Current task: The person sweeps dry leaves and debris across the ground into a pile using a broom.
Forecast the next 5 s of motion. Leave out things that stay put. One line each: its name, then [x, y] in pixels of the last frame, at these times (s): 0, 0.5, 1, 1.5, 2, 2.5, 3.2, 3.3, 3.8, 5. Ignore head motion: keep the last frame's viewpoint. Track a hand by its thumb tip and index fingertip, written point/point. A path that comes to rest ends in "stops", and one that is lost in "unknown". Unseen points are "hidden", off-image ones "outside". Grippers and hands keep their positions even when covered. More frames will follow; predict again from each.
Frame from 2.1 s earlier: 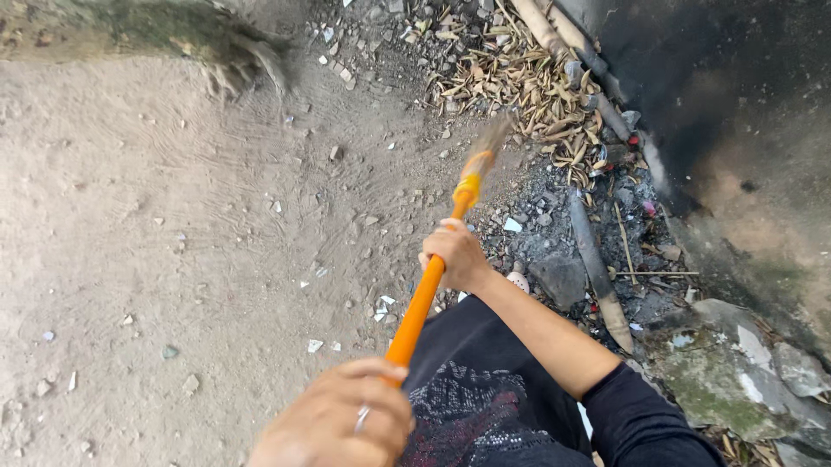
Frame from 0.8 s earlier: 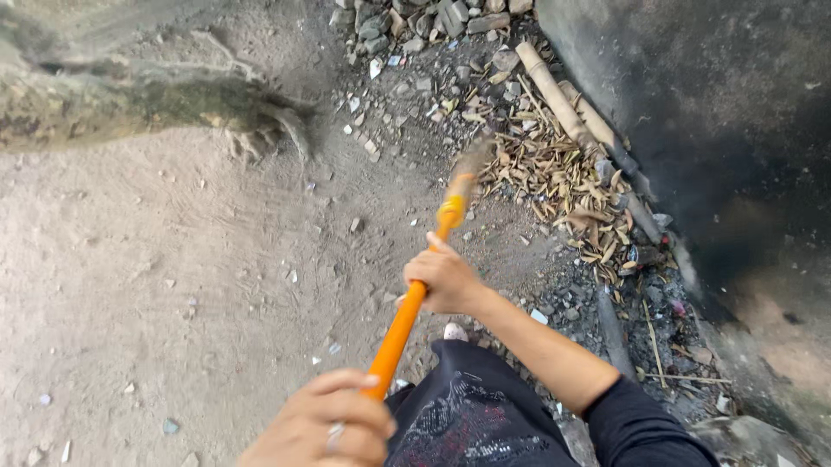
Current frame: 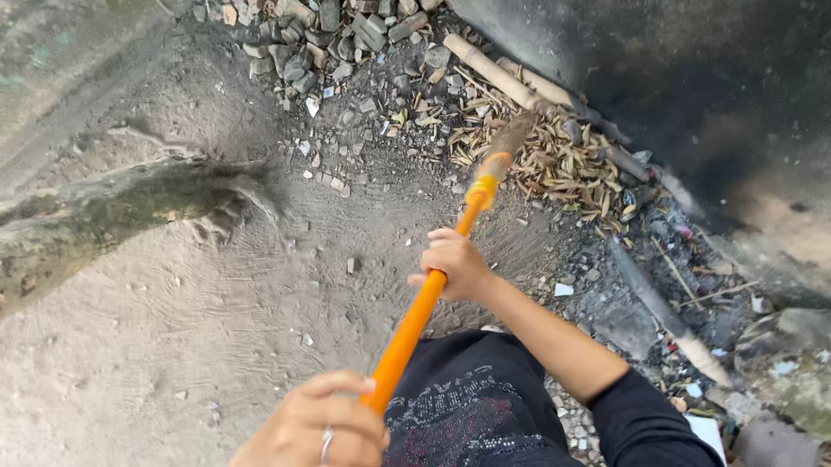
orange-handled broom: [438, 279] [413, 276] [404, 246] [395, 248] [410, 261] [329, 257] [337, 134] [338, 116] [362, 77] [394, 69]
pile of dry leaves: [552, 158] [519, 160] [498, 135] [498, 135] [473, 154] [540, 150] [540, 150] [540, 150] outside outside
left hand: outside/[368, 458] [353, 424]/[330, 405] [408, 332]/[401, 318] [371, 358]/[363, 344] [340, 396]/[325, 376] [317, 392]/[304, 382] [278, 210]/[266, 199] [317, 172]/[308, 156] [281, 97]/[271, 95] [393, 83]/[381, 69]
right hand: [414, 280]/[437, 274] [410, 260]/[424, 262] [394, 249]/[406, 239] [399, 244]/[407, 241] [420, 248]/[429, 250] [333, 271]/[344, 257] [338, 165]/[353, 162] [338, 148]/[352, 144] [361, 113]/[376, 115] [387, 103]/[398, 95]

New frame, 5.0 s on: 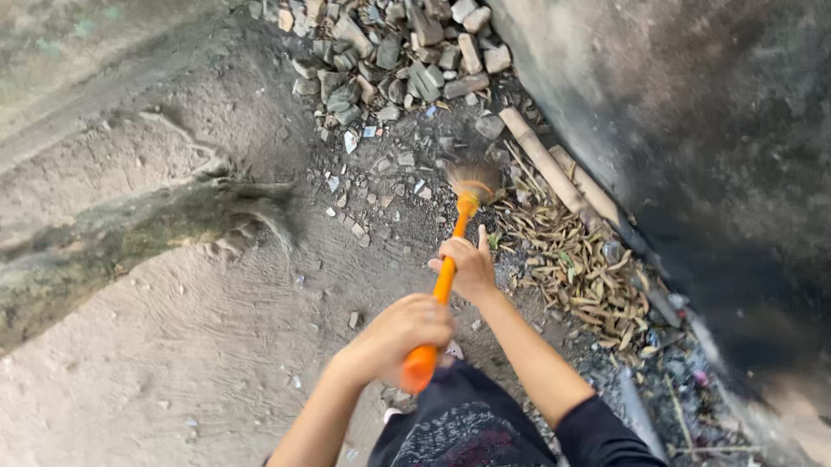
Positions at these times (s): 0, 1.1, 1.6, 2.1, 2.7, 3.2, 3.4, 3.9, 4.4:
orange-handled broom: [447, 272] [459, 319] [421, 269] [437, 249] [424, 297] [447, 320] [433, 326] [484, 326] [435, 373]
pile of dry leaves: [578, 266] [609, 284] [598, 270] [598, 270] [598, 270] [631, 313] [634, 310] [645, 303] [590, 271]
left hand: [443, 367]/[434, 348] outside [417, 341]/[405, 326] [428, 344]/[422, 329] [387, 459]/[375, 431] outside/[356, 452] outside outside/[444, 453] outside
right hand: [430, 263]/[443, 257] [430, 296]/[453, 306] [406, 266]/[419, 261] [418, 235]/[433, 239] [405, 272]/[422, 278] [424, 300]/[447, 300] [401, 297]/[425, 304] [461, 301]/[475, 310] [420, 338]/[437, 349]

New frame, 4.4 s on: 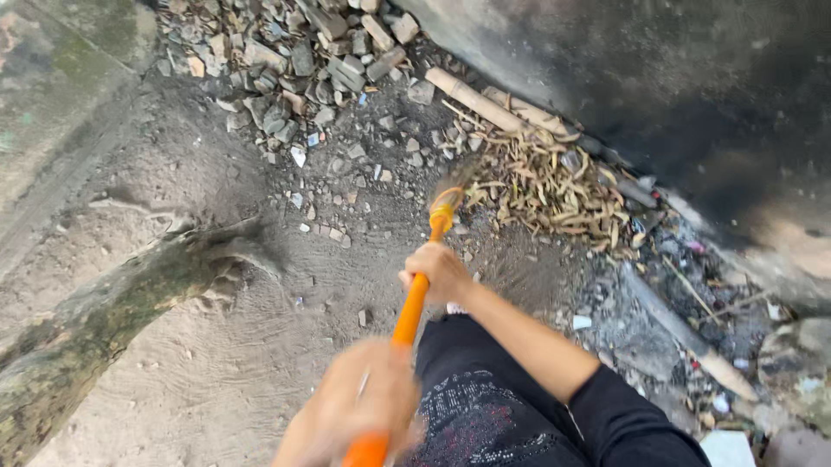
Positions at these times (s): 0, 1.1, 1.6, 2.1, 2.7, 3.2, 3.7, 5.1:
orange-handled broom: [418, 289] [514, 366] [705, 304] [794, 333] [752, 379] [817, 327] outside [634, 256]
pile of dry leaves: [552, 185] [552, 185] [693, 195] [763, 202] [754, 199] [710, 190] [656, 187] [656, 187]
left hand: [419, 425]/[401, 414] outside outside outside outside outside outside [742, 323]/[737, 310]
right hand: [404, 277]/[422, 280] [464, 338]/[481, 335] [609, 286]/[625, 281] [688, 302]/[710, 299] [644, 351]/[664, 347] [681, 299]/[700, 293] [720, 327]/[752, 330] [569, 260]/[580, 248]

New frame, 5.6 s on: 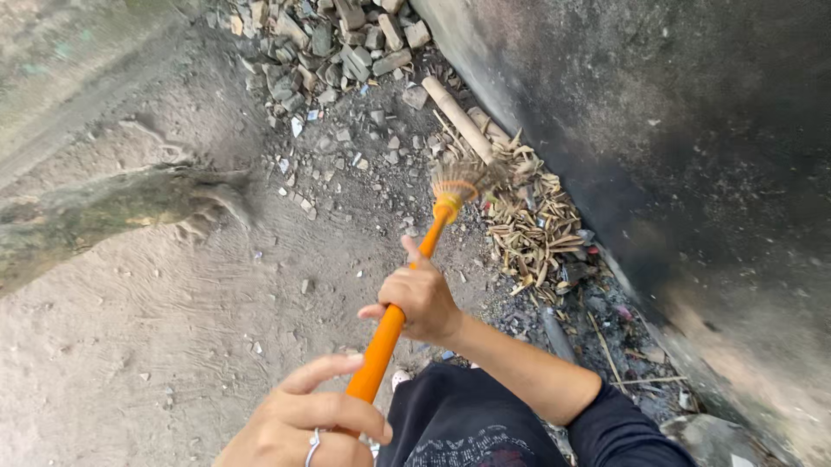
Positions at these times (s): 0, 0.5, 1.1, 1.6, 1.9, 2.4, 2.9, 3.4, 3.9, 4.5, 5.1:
orange-handled broom: [393, 318] [434, 253] [415, 233] [396, 342] [405, 290] [425, 314] [405, 318] [427, 296] [434, 351] [473, 330] [468, 334]
pile of dry leaves: [530, 218] [521, 211] [521, 211] [521, 261] [507, 241] [531, 243] [535, 261] [559, 266] [587, 273] [558, 235] [535, 217]
left hand: [367, 446]/[356, 449] [430, 332]/[425, 321] [422, 302]/[412, 289] outside [424, 387]/[407, 377] [406, 433]/[380, 432] [379, 465]/[361, 465] [345, 440]/[327, 440] [455, 431]/[431, 423] outside [468, 441]/[438, 429]
right hand: [368, 303]/[392, 298] [413, 252]/[428, 251] [400, 240]/[411, 240] [381, 323]/[400, 319] [390, 271]/[405, 271] [425, 297]/[432, 297] [392, 286]/[412, 292] [424, 271]/[436, 275] [414, 320]/[437, 323] [443, 298]/[455, 303] [470, 308]/[477, 312]

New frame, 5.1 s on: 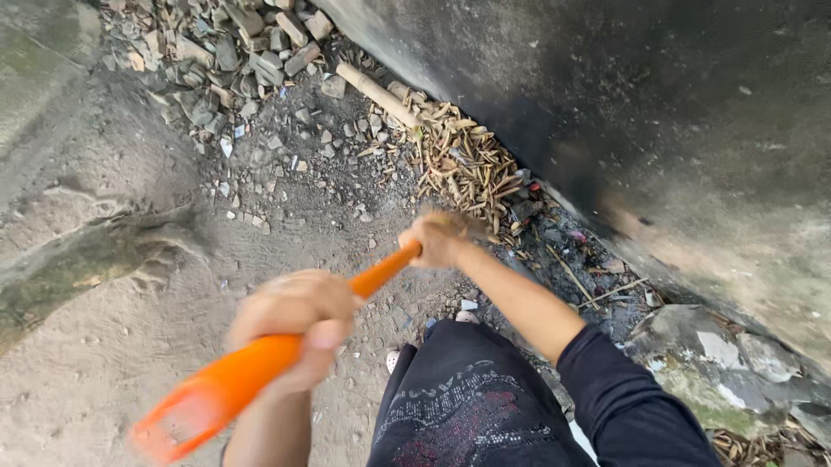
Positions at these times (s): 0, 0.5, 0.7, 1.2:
orange-handled broom: [387, 269] [406, 298] [412, 299] [298, 357]
left hand: [336, 324]/[315, 327] [266, 381]/[263, 381] [336, 351]/[312, 351] [188, 453]/[184, 438]
right hand: [409, 256]/[416, 257] [416, 288]/[425, 281] [431, 282]/[438, 279] [332, 331]/[339, 327]

